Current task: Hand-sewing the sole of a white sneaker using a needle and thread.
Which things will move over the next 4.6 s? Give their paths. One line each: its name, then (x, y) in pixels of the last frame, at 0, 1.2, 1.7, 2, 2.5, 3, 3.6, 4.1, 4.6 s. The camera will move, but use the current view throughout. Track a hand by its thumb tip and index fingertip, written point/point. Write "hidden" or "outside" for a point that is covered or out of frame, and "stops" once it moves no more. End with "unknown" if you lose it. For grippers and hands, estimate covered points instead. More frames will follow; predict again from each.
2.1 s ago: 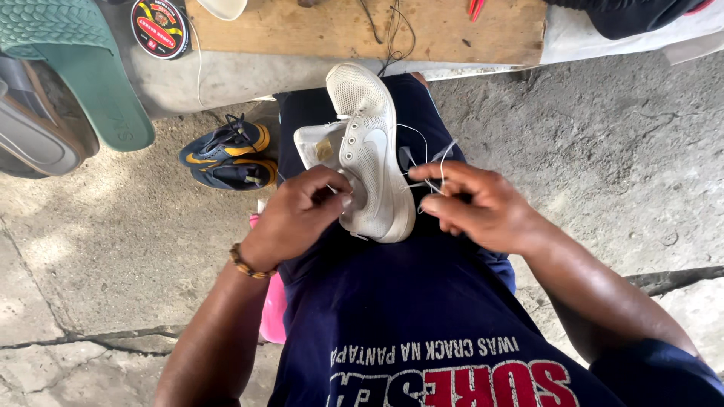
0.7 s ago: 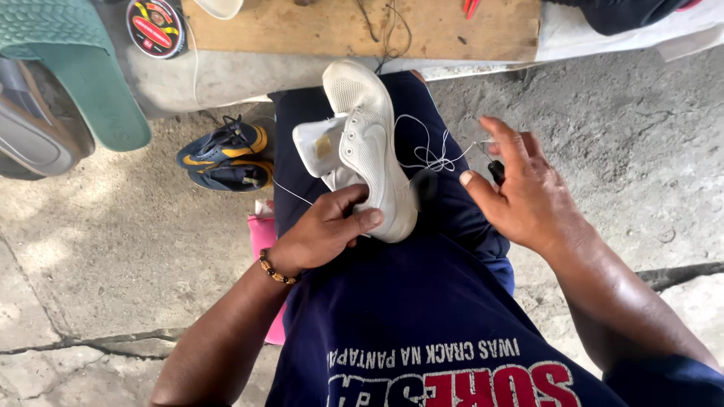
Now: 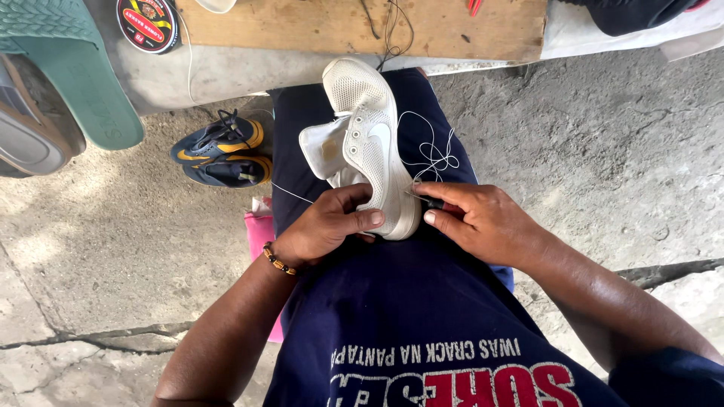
white mesh sneaker: (368, 151) (363, 144) (352, 138) (353, 147) (361, 148) stops
sewing awl with dark red handle: (437, 203) (426, 204) (411, 198) (407, 199) (412, 191) (413, 192) (414, 193) (416, 190) (430, 199)
left hand: (391, 216)/(386, 211) (386, 220)/(391, 211) (386, 217)/(382, 212) (384, 224)/(381, 221) (354, 188)/(334, 182) (289, 201)/(289, 195) (350, 205)/(350, 199) (379, 201)/(386, 191) (383, 197)/(377, 196)
right hand: (430, 215)/(415, 185) (427, 205)/(415, 195) (411, 208)/(410, 203) (411, 209)/(408, 199) (413, 209)/(413, 195) (418, 206)/(414, 193) (418, 208)/(416, 192) (415, 208)/(424, 191) (411, 221)/(420, 186)

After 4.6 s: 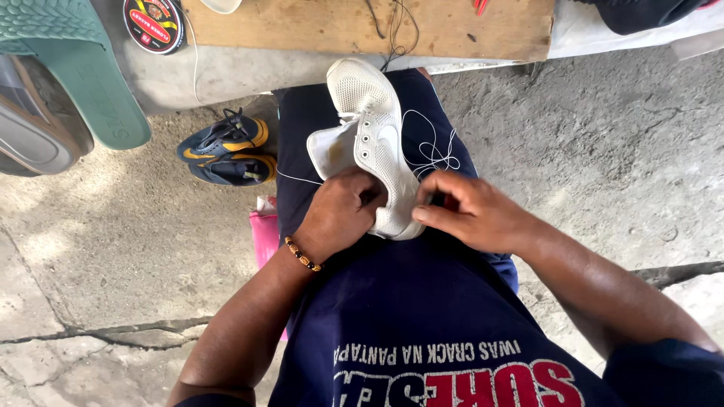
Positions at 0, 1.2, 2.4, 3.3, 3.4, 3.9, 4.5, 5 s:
sewing awl with dark red handle: (437, 199) (445, 192) (600, 206) (493, 166) (445, 185) (466, 182) (503, 222) (460, 195)
white sewing thread: (436, 154) (433, 160) (479, 189) (436, 146) (427, 144) (439, 186) (437, 196) (443, 182)
left hand: (389, 196)/(383, 195) (326, 168)/(320, 162) (444, 194)/(448, 173) (360, 203)/(361, 189) (361, 200)/(356, 196) (338, 200)/(331, 217) (373, 198)/(375, 192) (376, 200)/(373, 193)
right hand: (417, 221)/(427, 185) (441, 187)/(432, 179) (524, 213)/(522, 207) (471, 153)/(483, 98) (435, 189)/(420, 147) (444, 191)/(441, 189) (492, 199)/(492, 225) (434, 199)/(436, 189)

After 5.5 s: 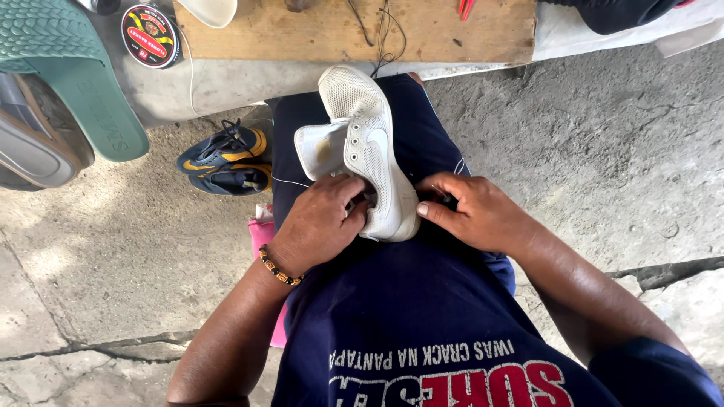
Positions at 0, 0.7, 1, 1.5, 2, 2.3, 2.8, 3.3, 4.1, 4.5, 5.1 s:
sewing awl with dark red handle: (441, 200) (439, 206) (444, 197) (445, 213) (440, 210) (439, 209) (427, 205) (416, 203) (417, 201) (418, 199) (420, 194)
white sewing thread: (458, 167) (462, 169) (415, 191) (443, 163) (443, 163) (443, 163) (443, 163) (443, 163) (443, 163) (448, 162) (450, 163)
left hand: (370, 205)/(364, 199) (356, 187)/(326, 199) (353, 188)/(330, 192) (394, 217)/(397, 211) (389, 217)/(397, 213) (390, 217)/(399, 210) (391, 219)/(403, 209) (393, 220)/(400, 216) (387, 226)/(398, 215) (360, 217)/(343, 192) (371, 195)/(386, 190)
right hand: (414, 208)/(413, 181) (414, 204)/(440, 217) (427, 200)/(433, 202) (439, 222)/(424, 195) (437, 211)/(419, 195) (439, 213)/(419, 196) (430, 202)/(416, 201) (421, 211)/(418, 202) (415, 216)/(413, 205) (422, 214)/(420, 199) (427, 210)/(428, 196)

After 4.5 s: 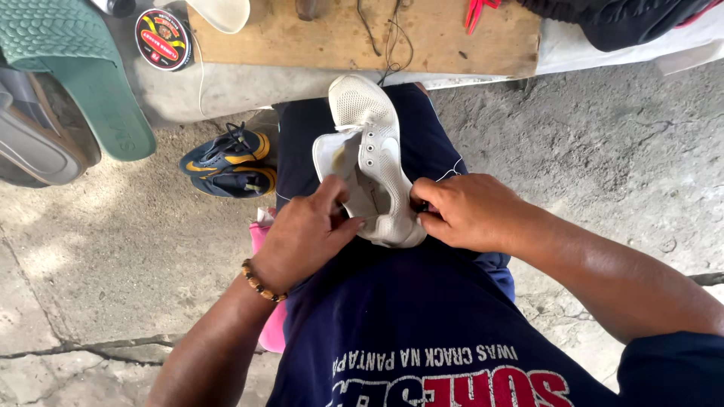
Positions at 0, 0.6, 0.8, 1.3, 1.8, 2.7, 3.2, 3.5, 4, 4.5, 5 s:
white mesh sneaker: (373, 163) (377, 163) (377, 163) (376, 163) (371, 162) (372, 159) (373, 160) (375, 159) (372, 145) stops
sewing awl with dark red handle: (420, 206) (422, 201) (423, 204) (456, 200) (473, 221) (449, 203) (457, 209) (495, 215) (492, 197) (584, 203) (515, 173)
white sewing thread: (451, 171) (454, 171) (453, 171) (442, 182) (444, 186) (440, 183) (441, 192) (450, 193) (455, 171) (485, 202) (465, 194)
left hand: (362, 222)/(346, 198) (374, 200)/(389, 196) (387, 213)/(397, 206) (391, 210)/(394, 198) (377, 207)/(361, 212) (369, 206)/(378, 192) (380, 211)/(378, 200) (364, 184)/(370, 180) (441, 160)/(444, 156) (451, 207)/(456, 183) (397, 162)/(396, 120)
right hand: (423, 221)/(422, 206) (429, 217)/(429, 204) (425, 220)/(432, 205) (418, 219)/(464, 199) (472, 202)/(453, 209) (443, 207)/(430, 193) (444, 211)/(431, 197) (482, 211)/(458, 212) (456, 202)/(457, 194) (511, 194)/(501, 184) (489, 179)/(463, 162)

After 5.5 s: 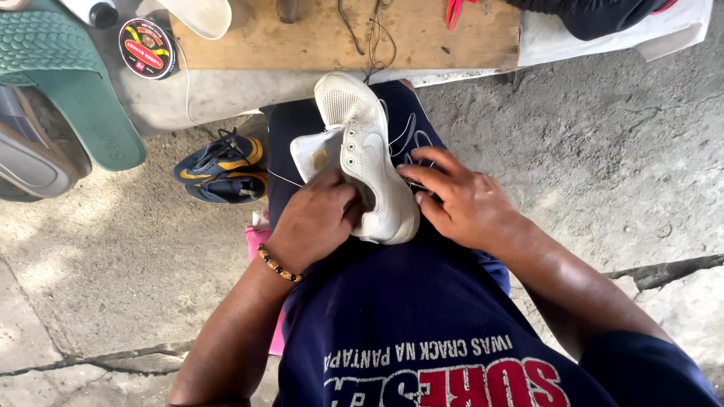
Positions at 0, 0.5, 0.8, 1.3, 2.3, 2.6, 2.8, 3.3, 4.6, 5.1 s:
sewing awl with dark red handle: (432, 193) (477, 219) (442, 212) (443, 209) (469, 212) (445, 216) (451, 214) (441, 217) (431, 214) (430, 209)
white sewing thread: (412, 147) (436, 189) (429, 159) (427, 157) (446, 171) stops
left hand: (362, 207)/(354, 206) (361, 202)/(362, 208) (369, 208)/(361, 211) (347, 196)/(321, 203) (384, 221)/(393, 211) (383, 223)/(395, 212) (381, 223)/(393, 213) (381, 223)/(394, 213) (387, 224)/(402, 214) (390, 225)/(406, 209)
right hand: (421, 197)/(406, 171) (476, 189)/(461, 216) (408, 221)/(430, 206) (408, 216)/(441, 213) (475, 223)/(461, 194) (436, 226)/(421, 201) (448, 227)/(428, 197) (432, 226)/(420, 204) (435, 215)/(422, 210) (431, 217)/(424, 212)

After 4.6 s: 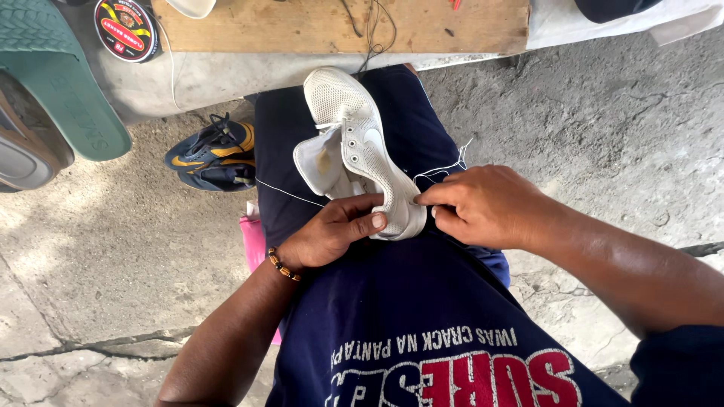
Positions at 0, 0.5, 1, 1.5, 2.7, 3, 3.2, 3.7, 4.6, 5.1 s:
sewing awl with dark red handle: (431, 207) (430, 201) (418, 201) (423, 194) (424, 194) (422, 192) (423, 192) (425, 193) (474, 203) (448, 194)
left hand: (385, 217)/(401, 206) (389, 218)/(405, 201) (385, 220)/(401, 201) (376, 206)/(353, 197) (368, 201)/(368, 196) (372, 192)/(381, 186) (356, 199)/(349, 200) (390, 197)/(395, 195) (389, 199)/(387, 197) (302, 165)/(287, 181)
right hand: (435, 208)/(421, 202) (431, 209)/(423, 204) (424, 212)/(420, 202) (425, 212)/(424, 197) (429, 210)/(431, 196) (427, 208)/(425, 190) (427, 208)/(429, 194) (422, 211)/(428, 195) (453, 191)/(444, 194) (431, 202)/(424, 188)

